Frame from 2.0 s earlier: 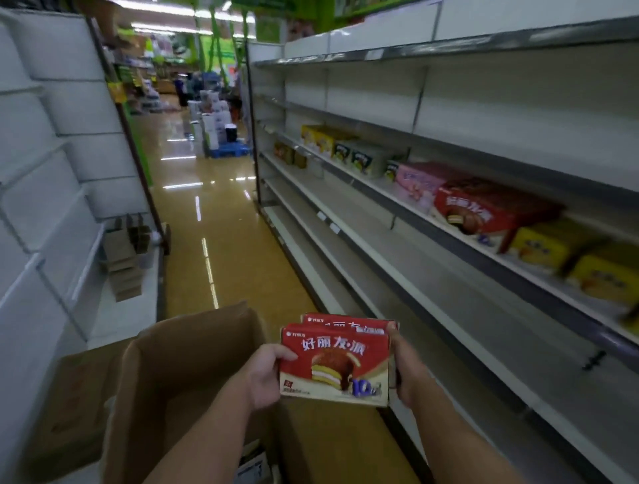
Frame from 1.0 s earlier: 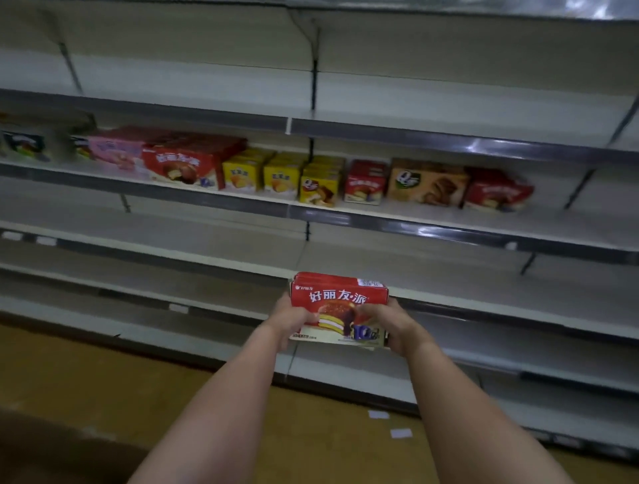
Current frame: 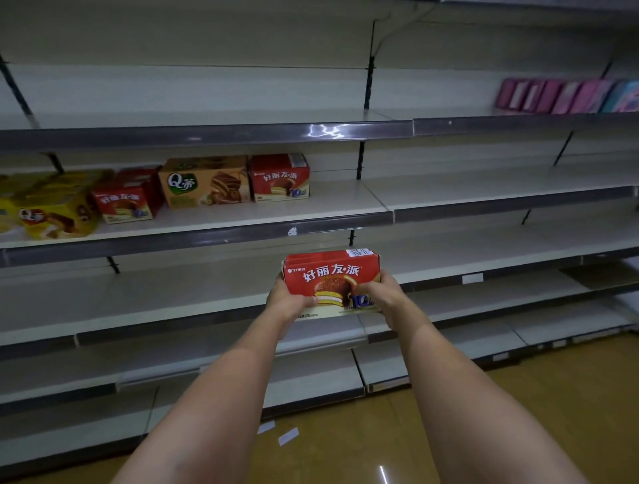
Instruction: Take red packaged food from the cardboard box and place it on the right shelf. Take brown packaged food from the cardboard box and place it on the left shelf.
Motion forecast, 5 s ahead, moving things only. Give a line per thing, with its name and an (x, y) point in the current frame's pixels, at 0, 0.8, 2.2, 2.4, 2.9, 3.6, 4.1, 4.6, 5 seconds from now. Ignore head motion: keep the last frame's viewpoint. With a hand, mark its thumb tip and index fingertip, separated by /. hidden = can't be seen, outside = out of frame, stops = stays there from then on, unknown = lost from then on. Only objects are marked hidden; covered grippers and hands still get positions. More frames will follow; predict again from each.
pair of red Choco Pie boxes: (332, 284) (293, 215) (280, 209) (278, 208) (268, 204) (268, 204) hidden hidden hidden
left hand: (318, 303)/(301, 277) (278, 206)/(262, 196) (268, 202)/(256, 199) (259, 206)/(241, 202) (205, 254)/(188, 258) outside unknown
right hand: (354, 292)/(361, 276) (305, 197)/(312, 185) (300, 196)/(309, 192) (304, 201)/(303, 204) (255, 215)/(259, 215) (28, 429)/(56, 416) outside outside outside

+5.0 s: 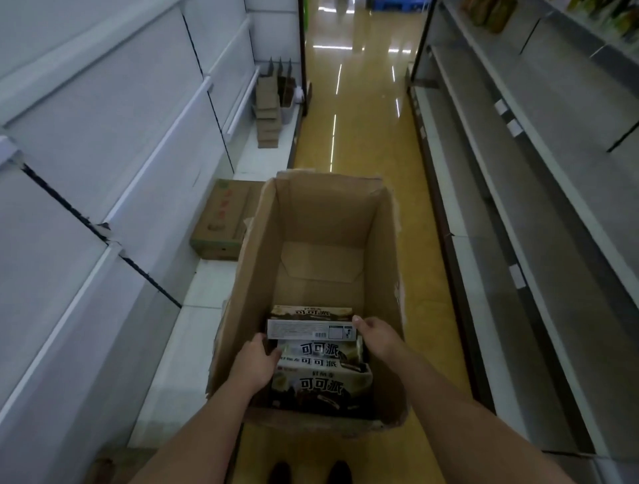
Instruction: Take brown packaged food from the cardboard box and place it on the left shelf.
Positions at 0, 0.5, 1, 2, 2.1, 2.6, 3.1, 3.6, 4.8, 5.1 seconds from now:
brown and white cocoa pie box: (312, 324) (312, 319) (313, 325) (373, 237) (393, 239) (560, 233) (569, 196) (512, 130) (437, 55) (428, 38)
left hand: (280, 345)/(265, 334) (286, 313)/(271, 309) (279, 312)/(274, 315) (318, 203)/(317, 217) (340, 194)/(332, 213) (532, 185)/(502, 209) (544, 172)/(519, 174) (497, 105)/(480, 108) (428, 25)/(421, 30) (418, 11)/(412, 16)
right hand: (355, 313)/(361, 321) (346, 302)/(348, 314) (344, 313)/(345, 321) (432, 207)/(427, 228) (465, 196)/(451, 227) outside outside (570, 94)/(566, 110) (462, 36)/(462, 49) (451, 15)/(450, 35)

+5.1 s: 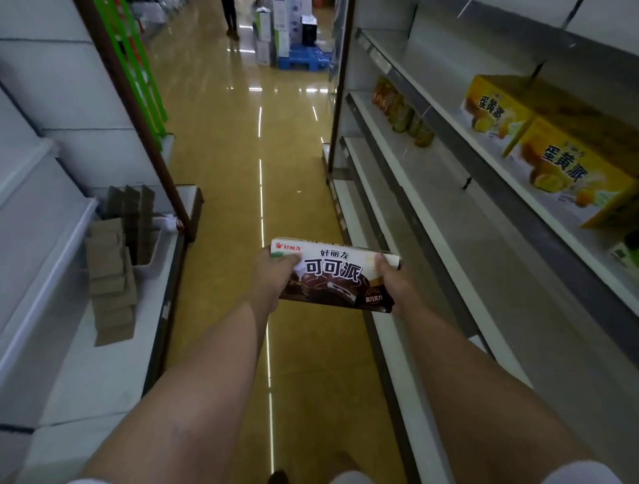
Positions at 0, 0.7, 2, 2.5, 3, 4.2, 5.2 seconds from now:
brown and white cocoa pie box: (333, 275) (366, 140) (426, 54) (443, 57) (463, 63) (465, 59) (444, 38)
left hand: (301, 254)/(293, 251) (345, 129)/(337, 129) (420, 57)/(417, 55) (441, 63)/(442, 62) (463, 68)/(466, 68) (462, 71)/(464, 71) (418, 72)/(421, 82)
right hand: (372, 250)/(374, 264) (404, 132)/(408, 144) (458, 68)/(462, 84) (467, 76)/(482, 87) (481, 76)/(497, 86) (478, 76)/(487, 88) (424, 91)/(429, 114)

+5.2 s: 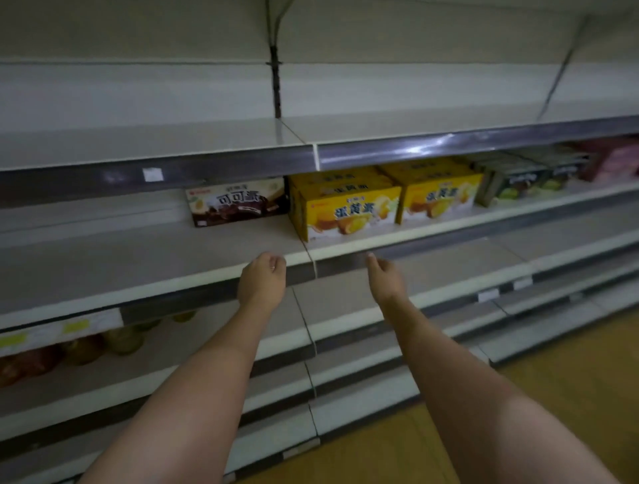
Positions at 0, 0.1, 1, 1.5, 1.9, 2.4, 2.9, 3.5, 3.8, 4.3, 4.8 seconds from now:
left hand: (277, 253)/(277, 259) (303, 266)/(302, 271) outside outside outside outside outside outside outside outside outside
right hand: (368, 252)/(370, 262) (395, 272)/(399, 281) outside outside outside outside outside outside outside outside outside

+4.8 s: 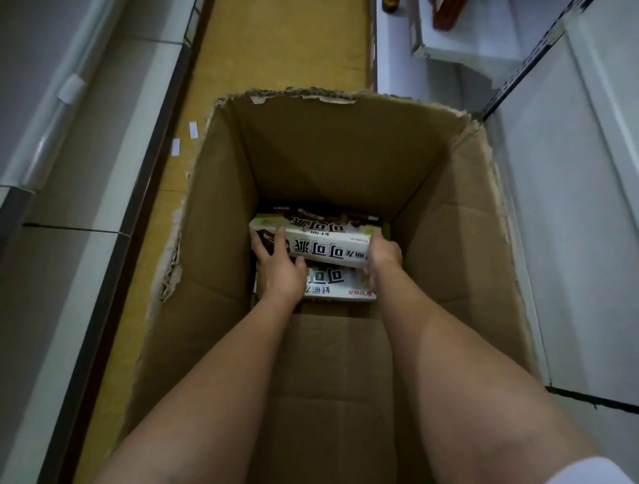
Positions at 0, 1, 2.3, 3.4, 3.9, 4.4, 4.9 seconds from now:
brown and white cocoa pie box: (316, 240) (339, 323) (297, 413) hidden hidden hidden hidden
left hand: (298, 253)/(279, 224) (246, 373)/(216, 359) (217, 483)/(252, 456) unknown
right hand: (373, 234)/(368, 245) (405, 353)/(399, 340) (355, 337)/(325, 383) unknown

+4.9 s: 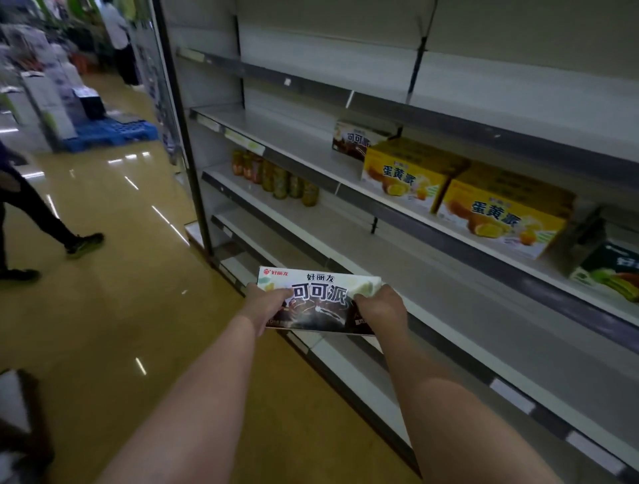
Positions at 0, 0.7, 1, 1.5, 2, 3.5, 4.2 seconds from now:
brown and white cocoa pie box: (318, 301) (273, 201) (288, 167) (319, 147) (325, 140) (347, 143) (340, 139)
left hand: (293, 292)/(267, 287) (254, 194)/(242, 189) (268, 158)/(254, 153) (298, 144)/(294, 137) (310, 136)/(308, 136) (329, 149)/(331, 150) (322, 149)/(326, 148)
right hand: (358, 293)/(374, 292) (307, 203)/(323, 207) (319, 170)/(337, 172) (342, 150)/(363, 153) (342, 150)/(360, 151) (357, 146)/(367, 154) (339, 152)/(352, 160)

